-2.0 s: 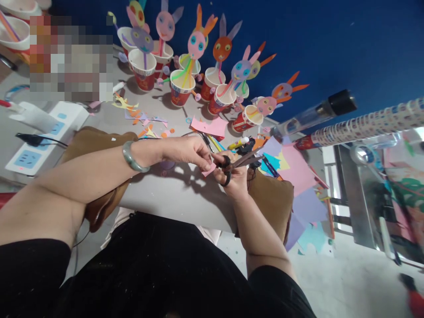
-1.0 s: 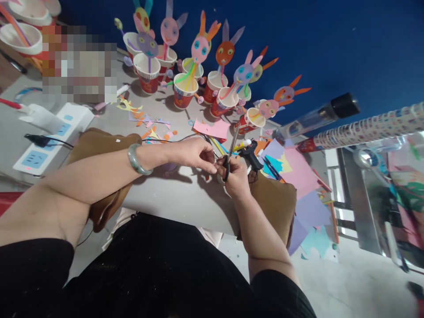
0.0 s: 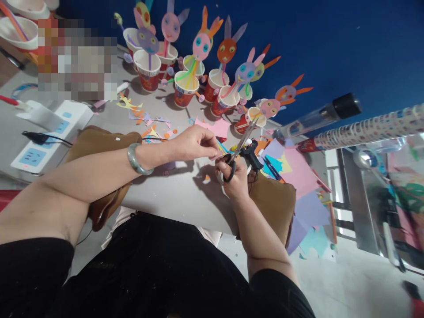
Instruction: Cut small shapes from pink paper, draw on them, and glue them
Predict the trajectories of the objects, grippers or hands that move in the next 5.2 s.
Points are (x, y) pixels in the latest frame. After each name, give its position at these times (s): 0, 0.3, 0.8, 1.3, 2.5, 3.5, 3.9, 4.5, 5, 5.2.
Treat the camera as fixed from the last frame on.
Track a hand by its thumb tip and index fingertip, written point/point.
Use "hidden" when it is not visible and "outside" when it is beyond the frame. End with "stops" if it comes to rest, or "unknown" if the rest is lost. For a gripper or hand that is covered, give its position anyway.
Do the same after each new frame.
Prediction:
black-handled scissors: (235, 155) (220, 157) (219, 157) (219, 157) (228, 156) (218, 157) (218, 156) (217, 156) (218, 157) (243, 153)
small pink paper scrap: (219, 155) (220, 142) (220, 142) (219, 140) (215, 138) (219, 139) (219, 139) (218, 140) (217, 140) (212, 138)
left hand: (218, 154)/(215, 157) (220, 139)/(217, 142) (221, 139)/(218, 142) (217, 140)/(216, 142) (214, 136)/(213, 141) (217, 138)/(216, 141) (219, 138)/(217, 143) (216, 139)/(216, 143) (216, 139)/(215, 143) (213, 135)/(212, 141)
right hand: (216, 162)/(218, 167) (209, 175)/(208, 171) (206, 173)/(209, 175) (206, 172)/(210, 176) (216, 167)/(217, 174) (208, 171)/(208, 175) (207, 170)/(207, 175) (208, 170)/(208, 176) (207, 167)/(209, 176) (244, 151)/(229, 167)

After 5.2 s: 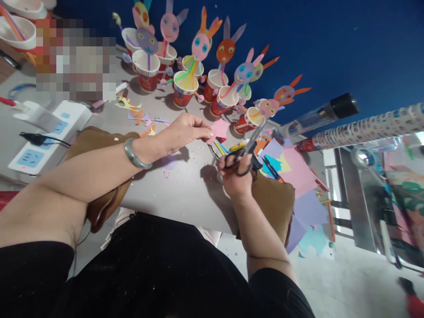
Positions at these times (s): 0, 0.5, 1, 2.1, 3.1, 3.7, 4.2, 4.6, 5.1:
black-handled scissors: (242, 153) (189, 186) (181, 196) (187, 197) stops
small pink paper scrap: (212, 139) (203, 130) hidden hidden (172, 149) stops
purple paper oval: (169, 162) (169, 162) (169, 162) (184, 163) hidden (195, 161) stops
yellow correction pen: (239, 146) (239, 146) (239, 146) (239, 146) (239, 146) (239, 146) (239, 146) (239, 146) (213, 152)
left hand: (213, 135)/(212, 141) (198, 134)/(198, 135) (186, 149)/(190, 150) (170, 147)/(176, 143) (190, 168)/(189, 170) (187, 176)/(188, 177) (200, 192)/(192, 172) (199, 198)/(193, 170) (202, 198)/(188, 182)
right hand: (244, 151)/(229, 167) (197, 188)/(203, 186) (192, 199)/(188, 189) (187, 163)/(184, 160) (184, 195)/(185, 174) (204, 205)/(201, 190) (401, 142)/(346, 143) (229, 153)/(241, 146) (213, 144)/(208, 147)

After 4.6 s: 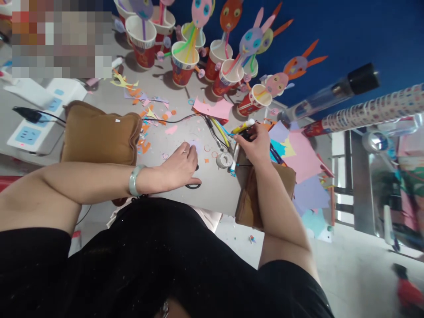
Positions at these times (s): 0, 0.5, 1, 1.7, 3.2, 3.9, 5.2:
yellow correction pen: (242, 127) (213, 131) (209, 165) (204, 175) (215, 126) (215, 123) (203, 136)
left hand: (199, 180)/(193, 153) (202, 180)/(188, 165) (198, 170)/(186, 159) (196, 167)/(186, 148) (199, 176)/(196, 149) (198, 176)/(198, 149) (197, 174)/(194, 148)
right hand: (231, 136)/(244, 128) (213, 122)/(209, 127) (207, 168)/(200, 157) (202, 179)/(197, 168) (209, 129)/(210, 125) (211, 123)/(209, 124) (198, 140)/(200, 136)

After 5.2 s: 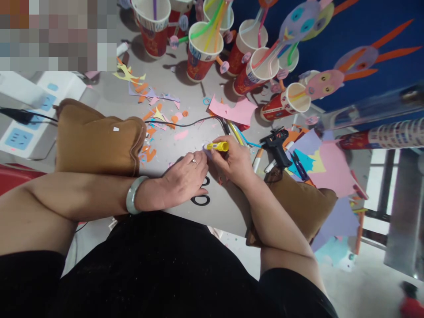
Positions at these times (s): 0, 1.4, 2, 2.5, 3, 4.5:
yellow correction pen: (217, 147) (216, 147) (226, 144) (215, 145) (214, 144) (226, 144)
right hand: (210, 150)/(212, 145) (212, 150)/(213, 146) (220, 148)/(221, 144) (209, 149)/(210, 142) (209, 148)/(210, 142) (219, 149)/(221, 146)

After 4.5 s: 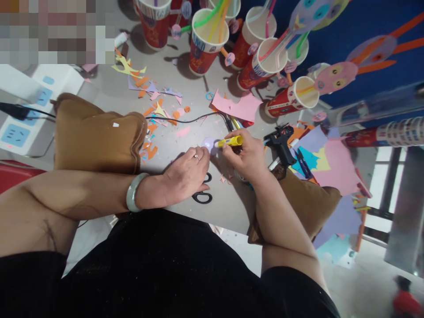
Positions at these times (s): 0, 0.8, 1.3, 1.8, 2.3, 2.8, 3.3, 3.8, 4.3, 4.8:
yellow correction pen: (229, 141) (233, 140) (219, 143) (217, 143) (236, 140) (228, 145) (240, 140) (230, 145) (247, 139) (235, 142)
right hand: (222, 146)/(224, 143) (225, 141)/(227, 137) (212, 145)/(214, 139) (209, 145)/(212, 140) (229, 139)/(232, 138) (223, 147)/(227, 145) (231, 140)/(234, 138) (224, 147)/(227, 145) (238, 139)/(240, 137) (227, 145)/(231, 143)

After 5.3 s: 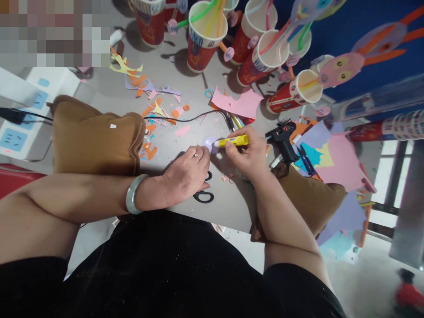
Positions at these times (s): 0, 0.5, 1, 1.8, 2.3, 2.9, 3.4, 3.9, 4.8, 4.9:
yellow correction pen: (232, 141) (228, 145) (228, 140) (217, 140) (227, 141) (234, 142) (231, 142) (243, 138) (218, 113) hidden
right hand: (227, 143)/(231, 141) (224, 147)/(228, 145) (221, 141)/(225, 138) (213, 142)/(216, 137) (221, 142)/(226, 140) (223, 144)/(229, 142) (226, 144)/(231, 142) (234, 138)/(241, 136) (209, 128)/(219, 117) unknown

